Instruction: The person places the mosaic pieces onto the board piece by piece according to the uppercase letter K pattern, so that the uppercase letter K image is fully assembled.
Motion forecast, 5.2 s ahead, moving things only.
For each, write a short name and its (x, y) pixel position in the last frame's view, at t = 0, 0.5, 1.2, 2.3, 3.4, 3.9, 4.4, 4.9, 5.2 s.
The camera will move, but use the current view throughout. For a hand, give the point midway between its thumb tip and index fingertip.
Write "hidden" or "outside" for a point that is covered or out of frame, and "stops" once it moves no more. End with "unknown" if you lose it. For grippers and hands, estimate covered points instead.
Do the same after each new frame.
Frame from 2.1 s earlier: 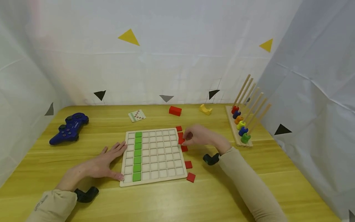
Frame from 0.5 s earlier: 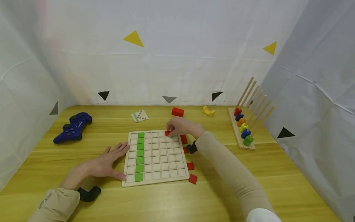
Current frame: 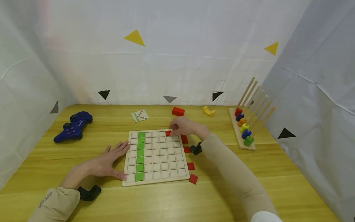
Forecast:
red square mosaic tile: hidden (182, 130) (182, 131) (182, 127) (161, 137) stops
right hand: (174, 132) (186, 128) (186, 131) (186, 128) (166, 137) stops

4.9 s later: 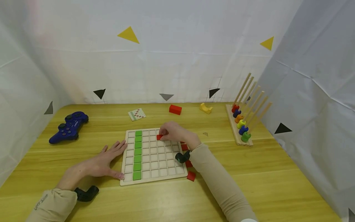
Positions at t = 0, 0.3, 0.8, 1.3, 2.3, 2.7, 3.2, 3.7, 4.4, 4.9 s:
red square mosaic tile: (181, 135) (181, 135) (181, 135) (181, 135) (181, 134) (182, 134) (181, 132) (171, 131) (153, 143) (153, 144)
right hand: (164, 139) (165, 136) (183, 133) (186, 134) (187, 135) (187, 135) (187, 133) (176, 133) (159, 143) (158, 144)

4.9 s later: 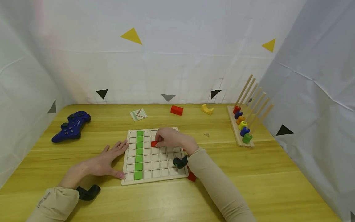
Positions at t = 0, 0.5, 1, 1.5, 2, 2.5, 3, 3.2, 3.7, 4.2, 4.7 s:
red square mosaic tile: (191, 177) (191, 177) (191, 177) (191, 177) (192, 177) (193, 156) (194, 152) (193, 152) stops
red square mosaic tile: (189, 164) (189, 164) (189, 164) (189, 164) (189, 164) (192, 150) (193, 145) stops
right hand: (160, 144) (159, 145) (159, 145) (176, 150) (192, 168) (198, 151) (199, 154) (199, 153) stops

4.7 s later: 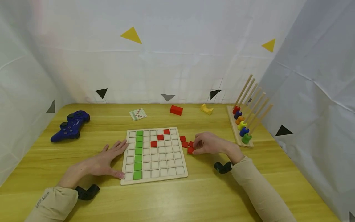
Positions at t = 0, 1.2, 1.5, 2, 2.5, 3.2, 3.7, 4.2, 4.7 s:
red square mosaic tile: (190, 150) (150, 149) (148, 151) stops
right hand: (196, 152) (156, 150) (155, 152) (154, 152) (153, 152) (153, 145) (177, 139) (196, 144) (197, 145)

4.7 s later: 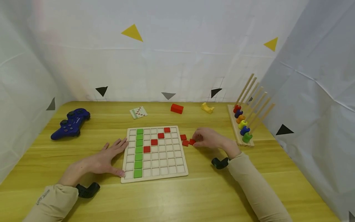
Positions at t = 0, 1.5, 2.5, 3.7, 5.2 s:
red square mosaic tile: (192, 142) (193, 142) (159, 144) (155, 156) (155, 156)
right hand: (197, 143) (198, 143) (165, 146) (160, 157) (189, 134)

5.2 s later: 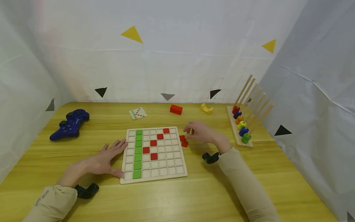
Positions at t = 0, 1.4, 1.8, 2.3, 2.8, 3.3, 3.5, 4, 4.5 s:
red square mosaic tile: (182, 138) (183, 138) (184, 137) (178, 135) (171, 146) (165, 157) (164, 162) stops
right hand: (188, 135) (188, 139) (188, 138) (183, 137) (175, 148) (170, 159) (169, 164) stops

